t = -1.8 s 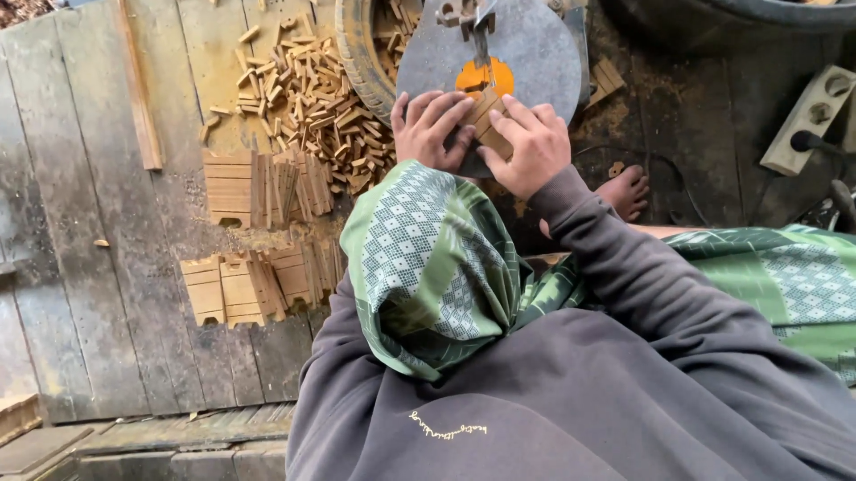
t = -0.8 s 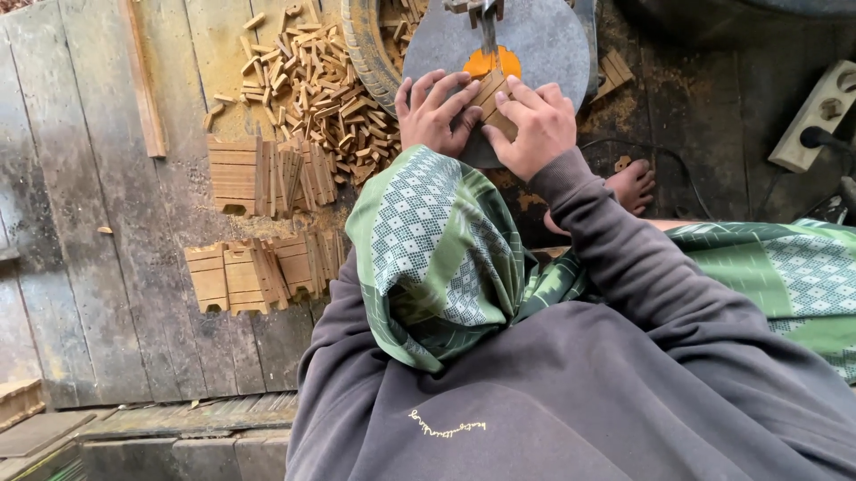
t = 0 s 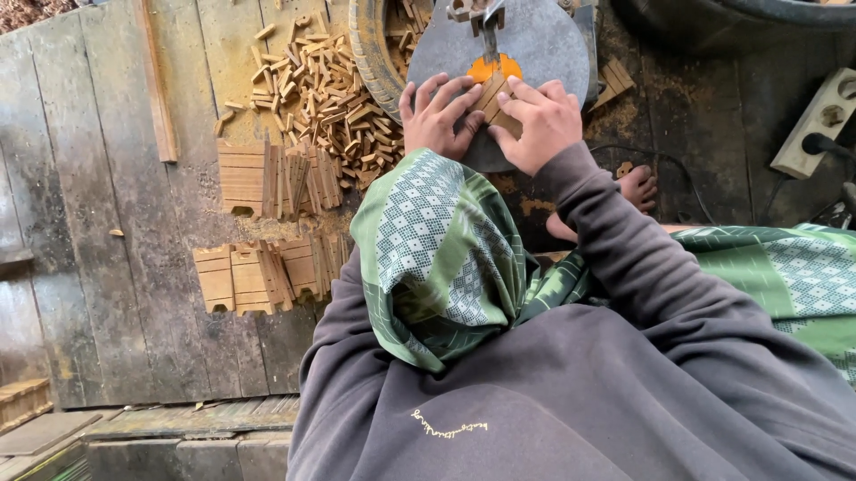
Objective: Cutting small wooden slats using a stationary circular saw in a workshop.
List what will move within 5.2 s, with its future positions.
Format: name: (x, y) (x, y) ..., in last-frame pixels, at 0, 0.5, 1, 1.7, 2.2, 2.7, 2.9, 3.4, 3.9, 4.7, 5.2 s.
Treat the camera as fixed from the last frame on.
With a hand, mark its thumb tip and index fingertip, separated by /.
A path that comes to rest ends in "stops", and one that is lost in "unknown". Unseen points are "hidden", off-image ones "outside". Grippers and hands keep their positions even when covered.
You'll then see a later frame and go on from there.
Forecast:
grooved wooden slat: (502, 107) (510, 91) (507, 85) (507, 80) (506, 78) (505, 76) (505, 76) (504, 71) (499, 63) (490, 50) (480, 43)
left hand: (481, 113)/(481, 88) (492, 118)/(484, 75) (494, 115)/(486, 69) (494, 111)/(483, 68) (491, 106)/(482, 62) (491, 102)/(480, 58) (490, 101)/(480, 56) (488, 97)/(479, 52) (490, 94)/(476, 51) (478, 83)/(459, 78) (469, 72)/(465, 49)
right hand: (491, 130)/(500, 102) (520, 111)/(507, 91) (504, 108)/(505, 83) (503, 102)/(504, 78) (502, 99)/(503, 74) (502, 94)/(502, 71) (501, 94)/(502, 69) (501, 89)/(499, 65) (501, 80)/(499, 63) (499, 60)/(495, 46) (495, 42)/(497, 36)

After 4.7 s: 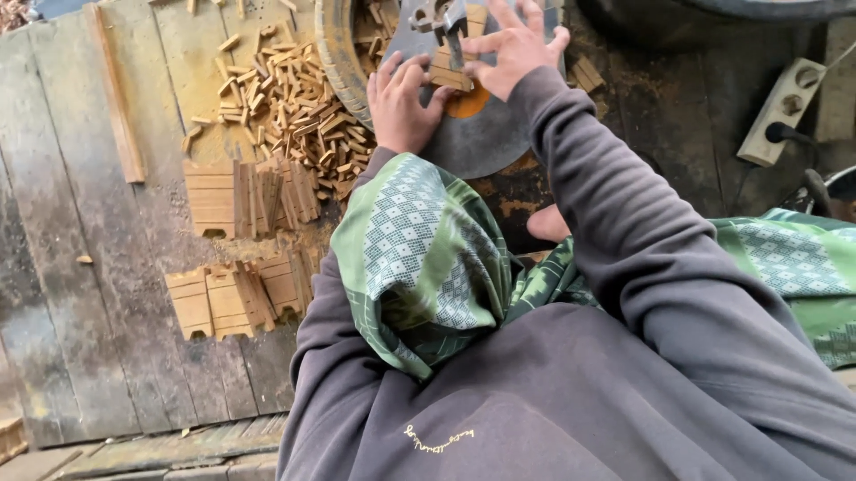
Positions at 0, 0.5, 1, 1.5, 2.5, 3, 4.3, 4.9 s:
grooved wooden slat: (457, 56) (446, 49) (511, 76) (480, 121) (473, 114) (472, 109) (475, 85) (472, 80)
left hand: (448, 89)/(428, 85) (438, 78)/(433, 56) (389, 107)/(386, 99) (459, 128)/(459, 102) (454, 119)/(454, 98) (454, 117)/(451, 96) (460, 107)/(449, 85) (459, 104)/(448, 80)
right hand: (467, 66)/(462, 52) (462, 48)/(463, 41) (526, 85)/(518, 90) (469, 148)/(482, 113) (463, 139)/(474, 110) (463, 136)/(473, 107) (475, 101)/(476, 86) (472, 99)/(475, 83)

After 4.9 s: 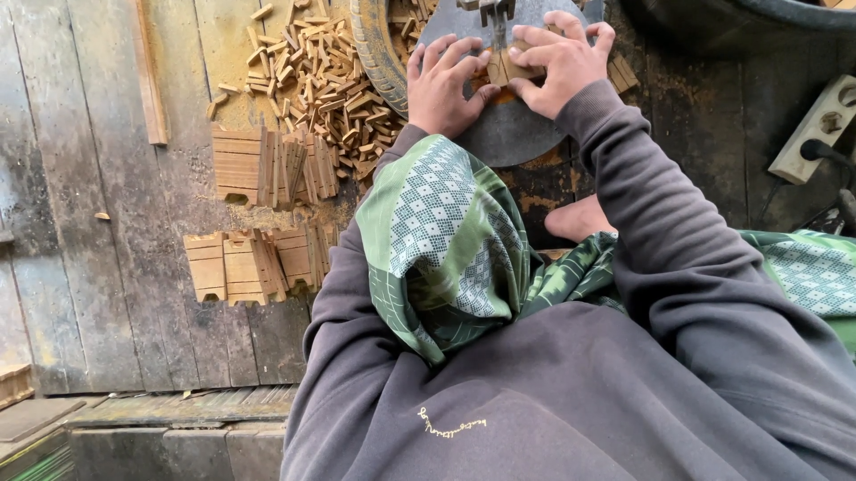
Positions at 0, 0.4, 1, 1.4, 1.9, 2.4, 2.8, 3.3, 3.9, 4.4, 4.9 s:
grooved wooden slat: (512, 64) (511, 57) (505, 49) (500, 46) (500, 39) (585, 22) (559, 38) (309, 233) hidden hidden hidden
grooved wooden slat: (622, 75) (622, 75) (622, 75) (622, 75) (622, 75) hidden hidden hidden hidden hidden (633, 105)
left hand: (496, 88)/(487, 62) (496, 89)/(486, 63) (490, 79)/(472, 84) (486, 76)/(485, 60) (485, 65)/(485, 30) (444, 146)/(442, 135) (349, 182)/(322, 155) (340, 226)/(260, 231) (308, 256)/(293, 253) (327, 227)/(307, 226) (392, 145)/(378, 131)
right hand: (511, 83)/(515, 68) (513, 76)/(512, 63) (510, 58)/(509, 38) (507, 56)/(509, 38) (512, 45)/(512, 32) (574, 42)/outside (565, 33)/outside (510, 106)/(487, 61) (720, 16)/outside (617, 60)/(655, 56) (639, 88)/(672, 77)

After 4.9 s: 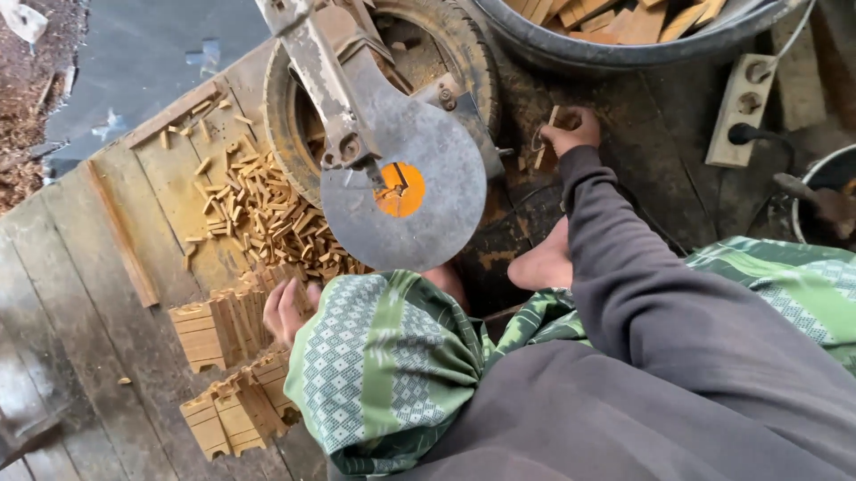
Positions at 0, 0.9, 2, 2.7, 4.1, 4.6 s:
grooved wooden slat: (548, 136) (437, 218) (452, 287) (439, 251) (417, 209) (417, 204)
left hand: (312, 284)/(294, 280) (393, 228)/(376, 199) (411, 291)/(414, 271) (402, 256)/(403, 244) (391, 228)/(381, 211) (393, 226)/(383, 207)
right hand: (540, 130)/(567, 110) (430, 262)/(417, 219) (464, 252)/(454, 253) (421, 295)/(406, 246) (403, 244)/(403, 213) (402, 240)/(401, 212)

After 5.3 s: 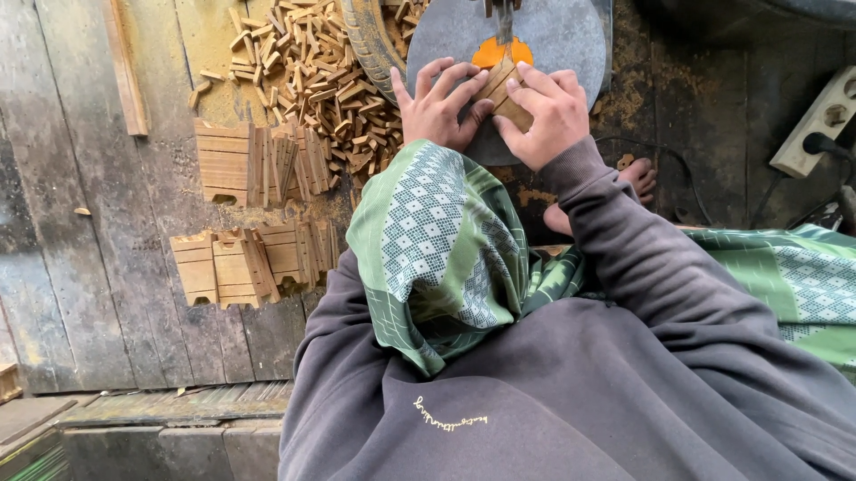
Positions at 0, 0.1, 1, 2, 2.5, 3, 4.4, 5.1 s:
grooved wooden slat: (508, 95) (509, 95) (522, 73) (520, 65) (518, 63) (519, 68) stops
left hand: (491, 101)/(487, 78) (492, 102)/(486, 79) (506, 108)/(496, 57) (505, 97)/(494, 45) (502, 91)/(493, 38) (504, 100)/(493, 45) stops
right hand: (497, 120)/(508, 88) (497, 120)/(508, 87) (513, 102)/(515, 64) (512, 91)/(513, 55) (510, 84)/(513, 53) (512, 95)/(512, 61) stops

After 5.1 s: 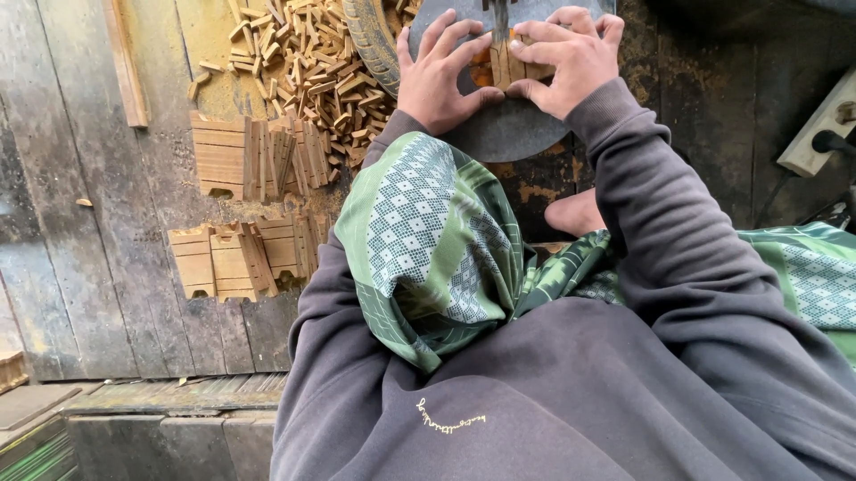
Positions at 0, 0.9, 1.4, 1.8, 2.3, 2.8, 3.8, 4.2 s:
grooved wooden slat: (518, 63) (516, 56) (517, 54) (517, 53) (515, 49) (507, 42) (493, 33) (486, 19)
left hand: (501, 96)/(493, 39) (500, 88)/(491, 32) (500, 85)/(490, 28) (500, 82)/(490, 28) (500, 79)/(488, 27) (502, 78)/(479, 27) (488, 64)/(460, 57) (485, 56)/(460, 24)
right hand: (508, 87)/(512, 55) (509, 79)/(513, 51) (509, 76)/(513, 48) (509, 75)/(514, 48) (508, 70)/(512, 46) (511, 57)/(513, 45) (506, 38)/(515, 25) (510, 23)/(518, 20)

